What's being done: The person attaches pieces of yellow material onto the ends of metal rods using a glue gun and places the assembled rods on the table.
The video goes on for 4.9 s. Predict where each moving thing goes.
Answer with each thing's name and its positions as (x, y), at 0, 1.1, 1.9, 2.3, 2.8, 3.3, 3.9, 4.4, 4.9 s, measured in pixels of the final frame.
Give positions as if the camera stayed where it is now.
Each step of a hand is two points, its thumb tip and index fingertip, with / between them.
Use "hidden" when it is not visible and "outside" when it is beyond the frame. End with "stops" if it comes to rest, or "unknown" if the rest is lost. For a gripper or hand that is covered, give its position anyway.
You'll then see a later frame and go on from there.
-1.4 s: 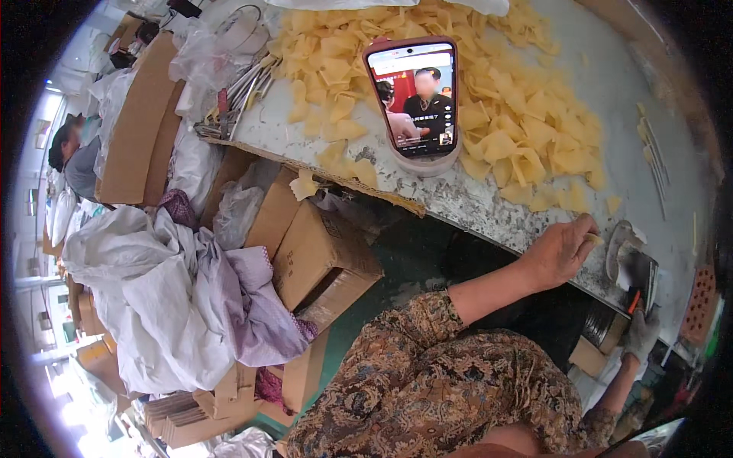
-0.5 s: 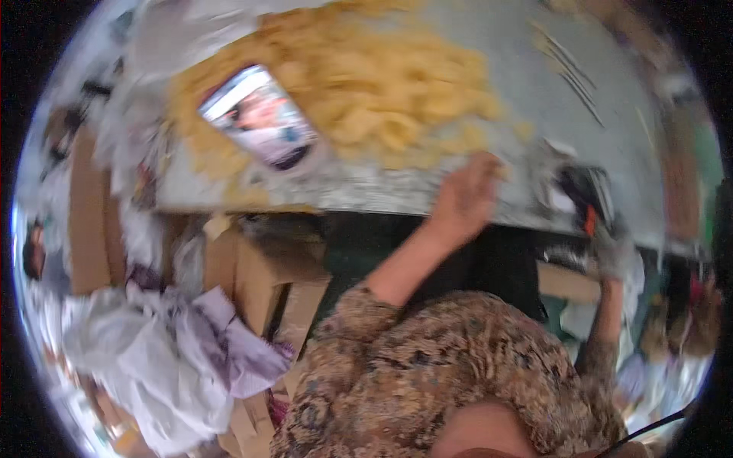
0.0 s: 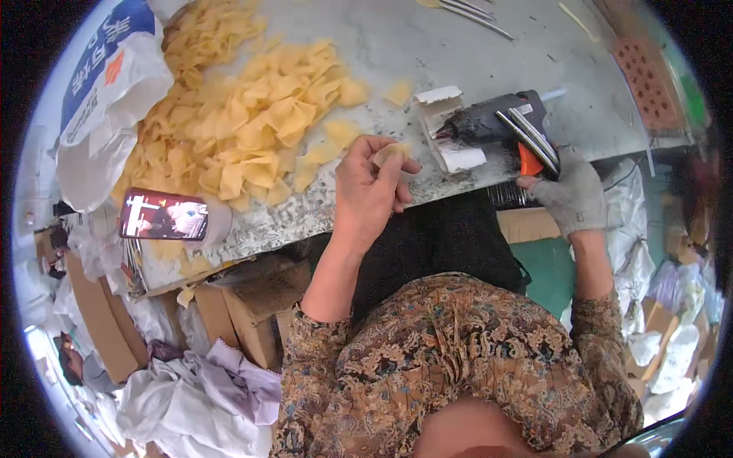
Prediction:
black hot glue gun with orange trigger: (495, 120) (503, 121) (503, 121) (503, 121) (503, 121) (502, 116) (515, 116) (516, 114) (514, 122)
bunch of metal rods: (529, 140) (527, 147) (450, 204) (502, 28) (571, 112) (547, 108) (565, 116) stops
yellow material piece: (391, 153) (400, 171) (407, 207) (438, 32) (405, 12) stops
yellow material piece: (341, 132) (341, 132) (341, 132) (341, 132) (333, 123) (338, 139) (372, 106) (382, 110) (396, 106)
metal rod: hidden hidden (439, 216) (482, 45) (461, 24) stops
left hand: (398, 153)/(395, 152) (397, 172)/(403, 175) (410, 195)/(418, 210) (354, 153)/(341, 143) (354, 123)/(345, 121) (321, 122)/(327, 118) (368, 138)/(366, 116) (372, 132)/(354, 116) (377, 133)/(364, 120)
right hand: (528, 180)/(554, 154) (547, 179)/(552, 172) (474, 233)/(486, 217) (509, 51)/(509, 51) (572, 132)/(568, 118) (548, 141)/(552, 126) (573, 146)/(572, 134) (573, 147)/(572, 133) (570, 153)/(569, 141)

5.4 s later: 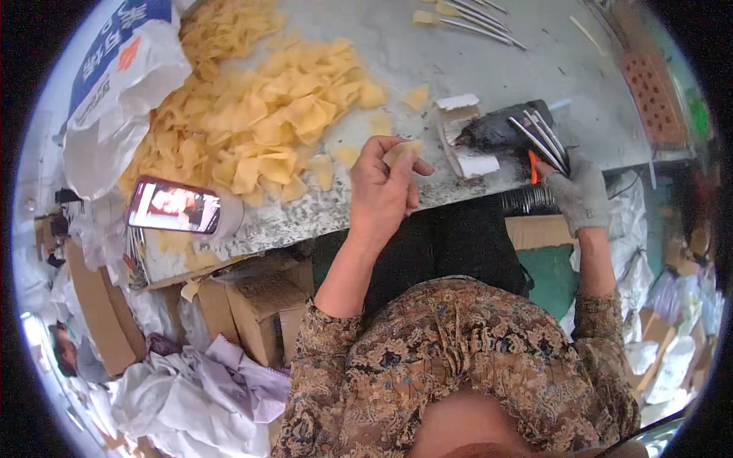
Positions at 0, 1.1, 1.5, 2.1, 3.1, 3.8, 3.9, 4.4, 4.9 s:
bunch of metal rods: (543, 142) (524, 161) (486, 184) (467, 197) hidden (600, 108) (632, 97) (255, 450) outside
yellow material piece: (404, 151) (412, 182) (413, 197) (423, 208) (419, 27) stops
yellow material piece: (322, 169) (322, 169) (322, 169) (322, 169) (346, 162) hidden hidden hidden hidden
metal rod: hidden (510, 169) (465, 204) (461, 221) (471, 32) stops
left hand: (411, 148)/(409, 149) (414, 176)/(421, 178) (406, 181)/(423, 197) (434, 209)/(438, 220) (351, 182)/(337, 160) (354, 179)/(345, 149) (351, 175)/(341, 148) (344, 164)/(338, 150) (345, 168)/(337, 156)
right hand: (546, 166)/(559, 160) (547, 189)/(551, 183) (502, 217)/(513, 209) (491, 226)/(505, 223) (561, 65)/(559, 62) (603, 105)/(594, 94) (601, 103)/(592, 99) outside/(302, 437) outside

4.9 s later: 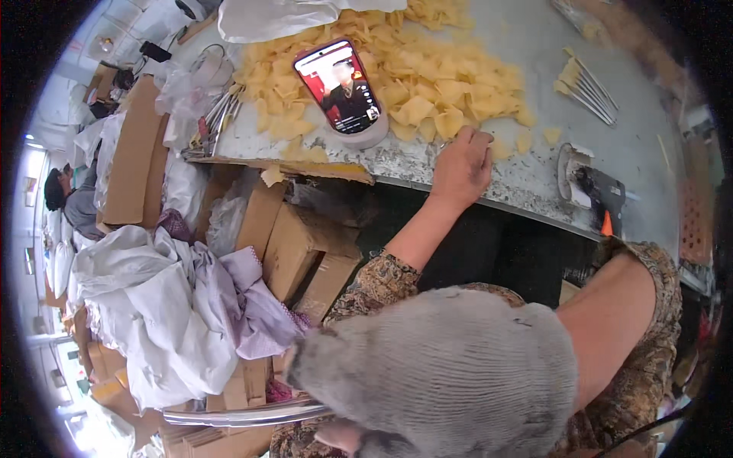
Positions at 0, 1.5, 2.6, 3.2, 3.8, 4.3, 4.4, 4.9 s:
bunch of metal rods: (252, 414) (623, 209) (619, 209) (581, 218) (573, 220) (645, 123) (667, 147) (622, 207)
yellow material piece: hidden (508, 163) (530, 167) (522, 194) (526, 207) (579, 109) stops
yellow material piece: hidden hidden (507, 154) (507, 154) (507, 154) (488, 153) (485, 153) (530, 163)
metal rod: hidden hidden hidden (569, 218) (571, 226) (607, 126) stops
left hand: (485, 151)/(486, 139) (519, 164)/(514, 153) (547, 170)/(540, 172) (532, 181)/(535, 196) (544, 195)/(540, 212) (478, 163)/(485, 142) (474, 162)/(480, 144) (527, 159)/(526, 153)
right hand: (398, 430)/(387, 389) (617, 222)/(630, 221) (606, 233)/(616, 226) (578, 239)/(580, 244) (572, 242)/(577, 245) (628, 127)/(624, 127) (644, 142)/(638, 139) (607, 226)/(614, 235)

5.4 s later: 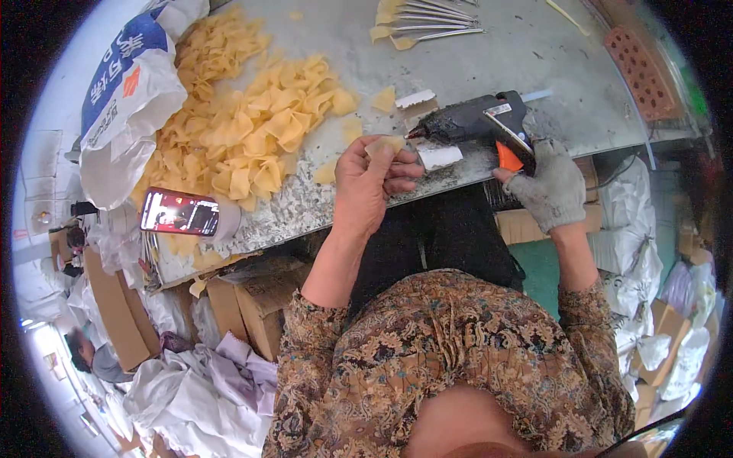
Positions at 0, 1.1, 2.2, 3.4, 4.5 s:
bunch of metal rods: (510, 131) (445, 183) (448, 37) stops
yellow material piece: (386, 145) (391, 187) (402, 46) stops
yellow material piece: (325, 173) (325, 173) hidden (335, 140) hidden
left hand: (386, 142)/(392, 140) (377, 173)/(395, 184) (349, 180)/(334, 157) (347, 153)/(337, 137) (340, 155)/(335, 139)
right hand: (506, 174)/(532, 148) (472, 195)/(478, 187) (479, 38)/(479, 30) (491, 190)/(494, 177) (607, 173)/(600, 156)

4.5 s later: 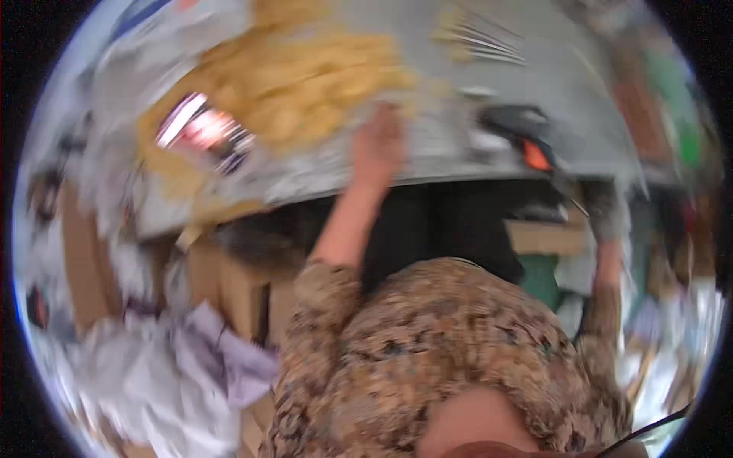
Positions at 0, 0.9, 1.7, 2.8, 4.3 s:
bunch of metal rods: hidden (601, 239) (612, 137) (536, 147) (516, 171)
yellow material piece: hidden hidden (405, 219) (452, 122) (457, 181)
left hand: (392, 123)/(389, 107) (551, 255)/(542, 255) (397, 200)/(401, 188) (449, 128)/(449, 131) (441, 165)/(448, 178)
right hand: (599, 195)/(594, 180) (574, 256)/(567, 248) (591, 127)/(589, 122) (531, 176)/(553, 159) (519, 212)/(517, 207)

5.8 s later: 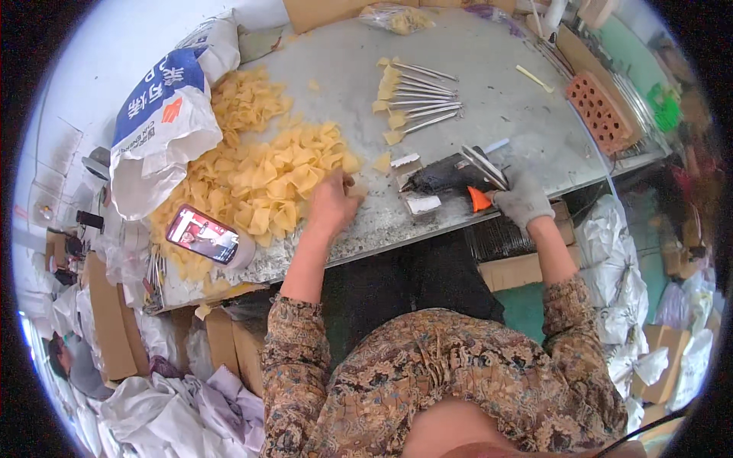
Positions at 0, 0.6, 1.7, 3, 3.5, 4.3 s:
bunch of metal rods: (486, 167) (476, 179) (464, 196) (494, 63) (534, 146) (495, 177)
yellow material piece: (355, 189) (373, 203) (388, 223) (394, 118) stops
yellow material piece: hidden hidden hidden hidden (337, 159) (343, 199)
metal rod: hidden hidden (441, 219) (431, 110) stops
left hand: (358, 194)/(349, 184) (376, 198)/(378, 196) (380, 214)/(390, 220) (364, 172)/(364, 159) (356, 187)/(350, 171) (346, 203)/(343, 187)
right hand: (493, 196)/(502, 187) (478, 204)/(499, 186) (468, 222)/(475, 224) (466, 78)/(462, 80) (517, 152)/(519, 159) (492, 201)/(509, 199)

